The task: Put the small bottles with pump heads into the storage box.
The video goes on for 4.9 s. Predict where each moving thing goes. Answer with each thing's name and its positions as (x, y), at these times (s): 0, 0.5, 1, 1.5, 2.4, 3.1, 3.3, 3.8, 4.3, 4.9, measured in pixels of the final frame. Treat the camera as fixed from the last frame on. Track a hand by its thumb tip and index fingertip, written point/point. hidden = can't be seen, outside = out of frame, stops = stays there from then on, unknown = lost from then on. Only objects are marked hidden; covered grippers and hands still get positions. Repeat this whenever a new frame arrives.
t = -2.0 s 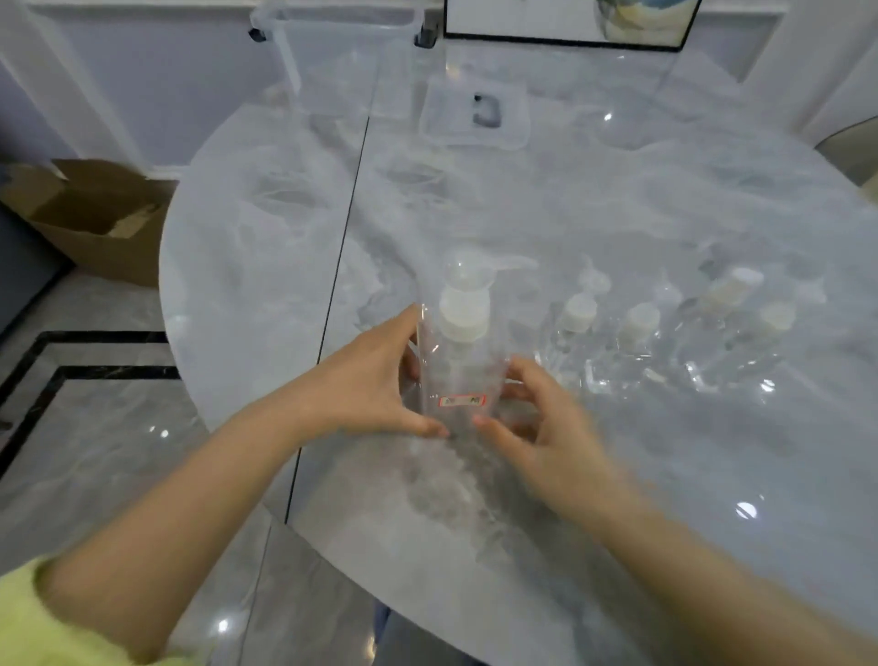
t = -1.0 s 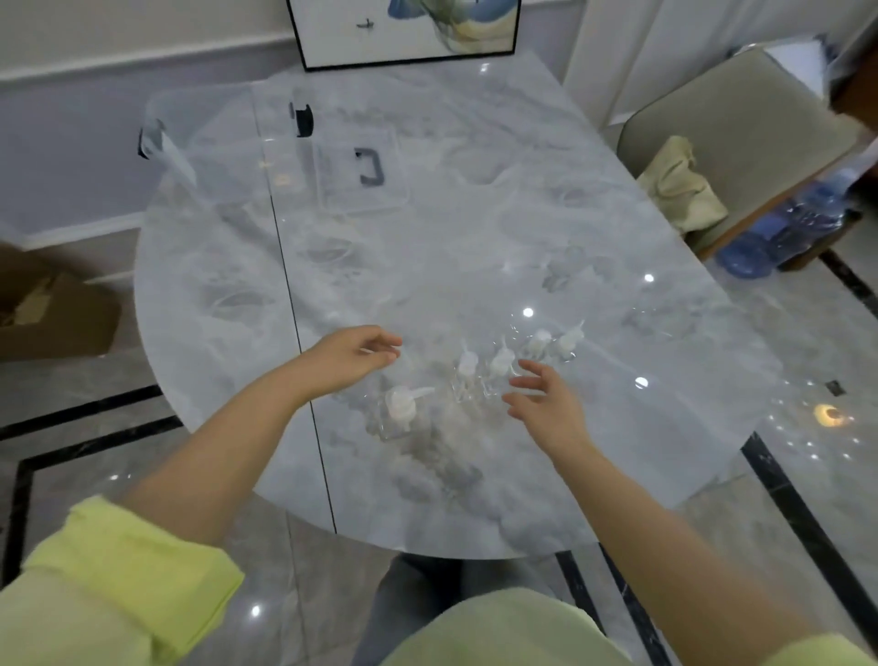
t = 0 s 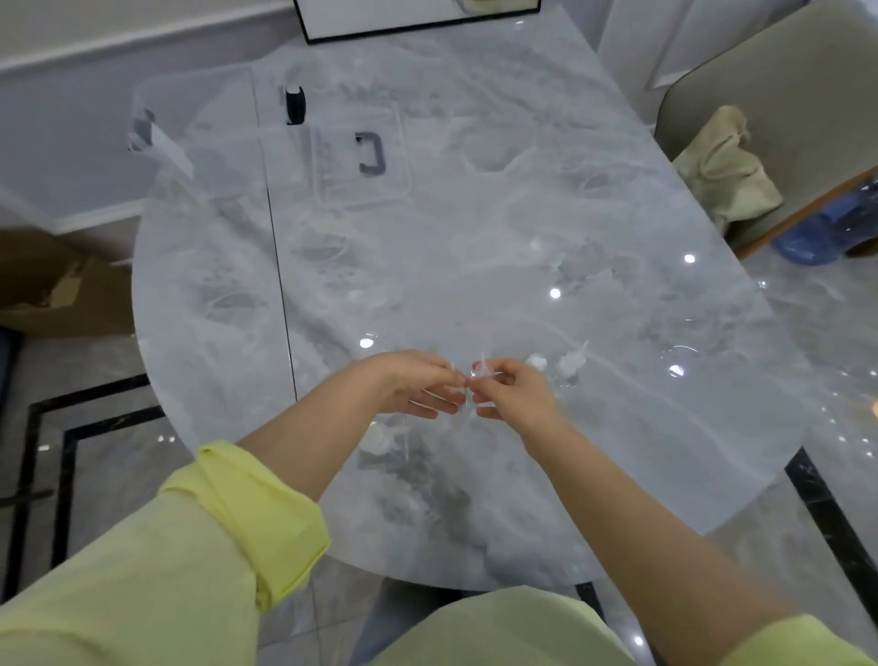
small clear pump bottle: (450, 394) (380, 373) (257, 382) (108, 434) (81, 364) (137, 259) (147, 236) (167, 219) (177, 226) (172, 208)
small clear pump bottle: (481, 380) (437, 351) (343, 348) (226, 402) (173, 340) (191, 261) (190, 240) (200, 234) (214, 243) (205, 184)
left hand: (465, 382)/(465, 387) (386, 351)/(385, 359) (236, 365)/(244, 377) (64, 419)/(72, 431) (38, 352)/(55, 354) (103, 249)/(110, 242) (116, 224)/(125, 218) (137, 212)/(156, 199) (154, 233)/(167, 199) (147, 209)/(167, 190)
right hand: (473, 378)/(474, 371) (429, 351)/(424, 338) (313, 340)/(314, 345) (170, 398)/(174, 403) (127, 321)/(133, 322) (150, 235)/(155, 232) (151, 215)/(160, 210) (160, 231)/(197, 203) (183, 238)/(193, 221) (179, 183)/(188, 161)

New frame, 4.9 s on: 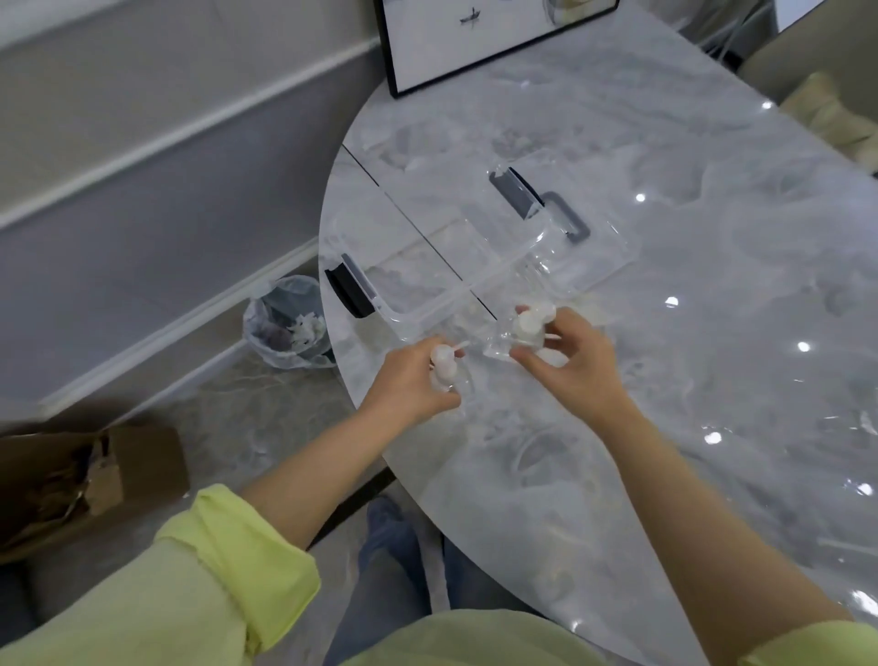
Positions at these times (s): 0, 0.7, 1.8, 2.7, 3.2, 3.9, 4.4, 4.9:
small clear pump bottle: (450, 375) (405, 231) (402, 308) (394, 308) (383, 291) hidden hidden hidden
small clear pump bottle: (516, 336) (480, 209) (435, 287) (426, 295) (426, 295) hidden hidden hidden
left hand: (453, 395)/(461, 360) (416, 232)/(395, 203) (389, 277)/(390, 271) (384, 264)/(393, 268) (411, 236)/(416, 241) (523, 319)/(522, 324) (731, 543)/(721, 540) outside
right hand: (513, 352)/(520, 321) (477, 221)/(485, 184) (448, 274)/(445, 264) (440, 270)/(436, 263) (449, 252)/(439, 246) (577, 331)/(579, 317) (763, 569)/(759, 550) outside

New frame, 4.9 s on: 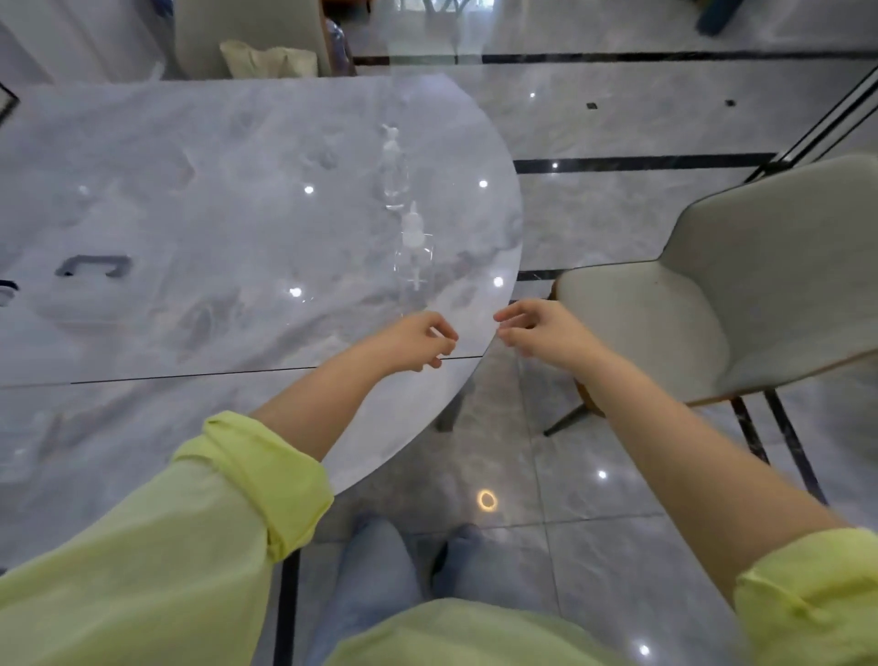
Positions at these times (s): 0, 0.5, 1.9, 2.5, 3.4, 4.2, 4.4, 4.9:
small clear pump bottle: (394, 185) (394, 185) (394, 185) (392, 184) (290, 294) (167, 491) (165, 504) (157, 453)
small clear pump bottle: (391, 154) (391, 154) (391, 154) (393, 152) (340, 217) (234, 366) (229, 378) (200, 370)
left hand: (451, 344)/(454, 342) (404, 282)/(405, 288) (398, 177)/(372, 183) (403, 174)/(388, 175) (299, 279)/(291, 289) (170, 482)/(160, 487) (161, 494)/(151, 501) (157, 448)/(150, 451)
right hand: (499, 331)/(494, 319) (475, 253)/(464, 243) (415, 166)/(400, 141) (404, 162)/(388, 153) (351, 214)/(332, 212) (234, 359)/(221, 350) (238, 371)/(223, 364) (220, 371)/(202, 364)

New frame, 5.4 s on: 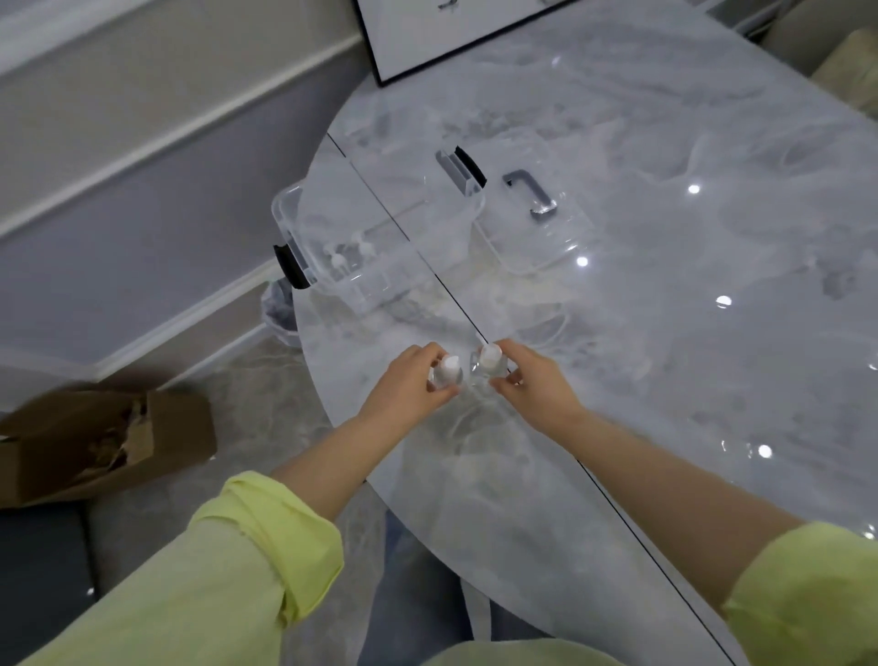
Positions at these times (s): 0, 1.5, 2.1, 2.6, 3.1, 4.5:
small clear pump bottle: (446, 373) (372, 210) (392, 239) (387, 243) (398, 243) (398, 243)
small clear pump bottle: (488, 364) (409, 211) (419, 228) stops
left hand: (458, 388)/(446, 367) (395, 219)/(379, 216) (404, 231)/(374, 222) (400, 260)/(380, 225) (377, 187)/(378, 188) (639, 404)/(648, 411)
right hand: (495, 384)/(489, 357) (412, 217)/(420, 199) (442, 214)/(431, 210) (444, 223)/(433, 218) (413, 180)/(399, 177) (709, 535)/(721, 516)

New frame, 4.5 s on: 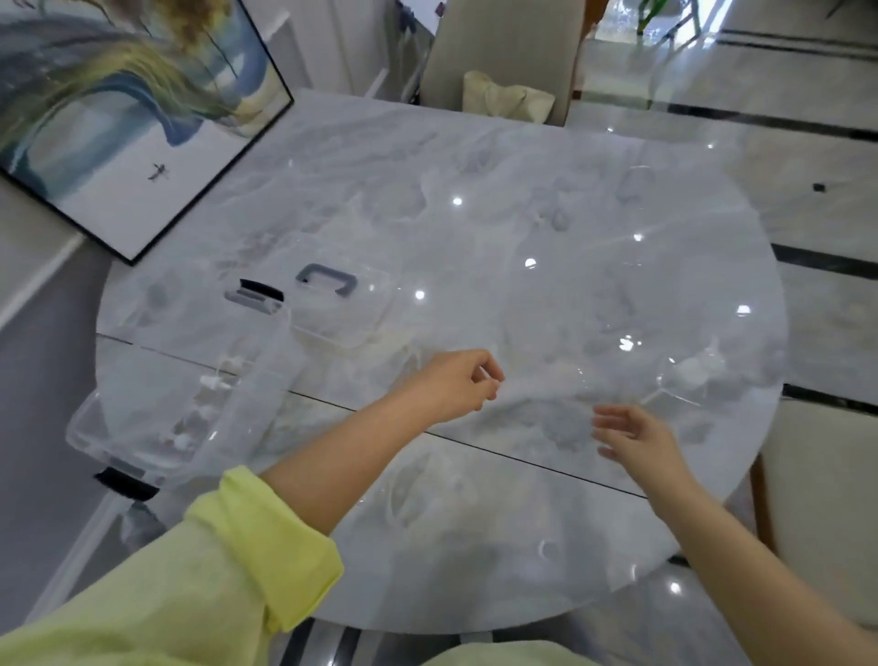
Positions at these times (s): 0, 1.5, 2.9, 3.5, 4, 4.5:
large clear pump bottle with red label: (683, 378) (601, 392) (93, 452) (138, 367) (193, 381) (215, 402)
left hand: (487, 382)/(498, 382) (594, 440)/(557, 390) (88, 484)/(95, 446) (161, 402)/(130, 368) (195, 412)/(187, 378) (200, 400)/(196, 393)
right hand: (599, 435)/(594, 416) (585, 400)/(604, 389) (97, 434)/(129, 390) (128, 362)/(171, 337) (203, 368)/(248, 340) (236, 359)/(242, 331)

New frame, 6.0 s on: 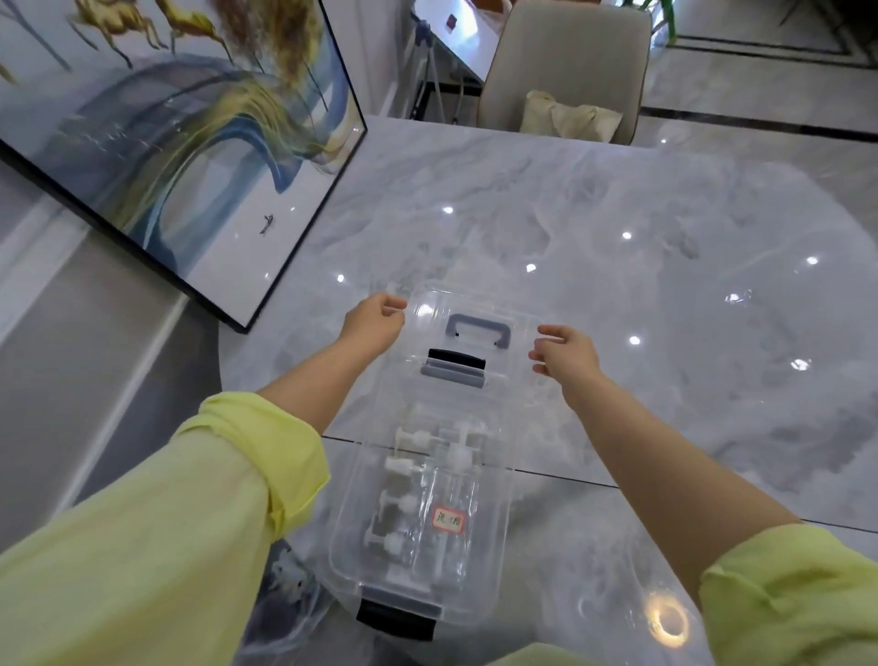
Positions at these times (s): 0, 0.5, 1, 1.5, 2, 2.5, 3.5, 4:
large clear pump bottle with red label: (450, 511) (450, 511) (450, 511) (450, 511) (450, 511) hidden hidden (454, 473)
clear box lid with black handle: (473, 338) (472, 339) (463, 320) (419, 321) (401, 348) (415, 427) (430, 459) (449, 432)
clear storage box with black latches: (431, 492) (431, 492) (431, 492) (431, 492) (431, 492) (431, 492) (431, 492) (453, 458)
left hand: (396, 317)/(405, 308) (399, 342)/(384, 326) (384, 301)/(393, 312) (318, 321)/(331, 333) (312, 410)/(298, 392) (329, 535)/(340, 543) (369, 578)/(371, 582) (346, 477)/(350, 476)
right hand: (541, 349)/(540, 333) (534, 360)/(555, 340) (538, 328)/(544, 313) (521, 288)/(512, 297) (488, 309)/(482, 296) (465, 343)/(458, 327) (473, 374)/(460, 360) (520, 374)/(534, 381)

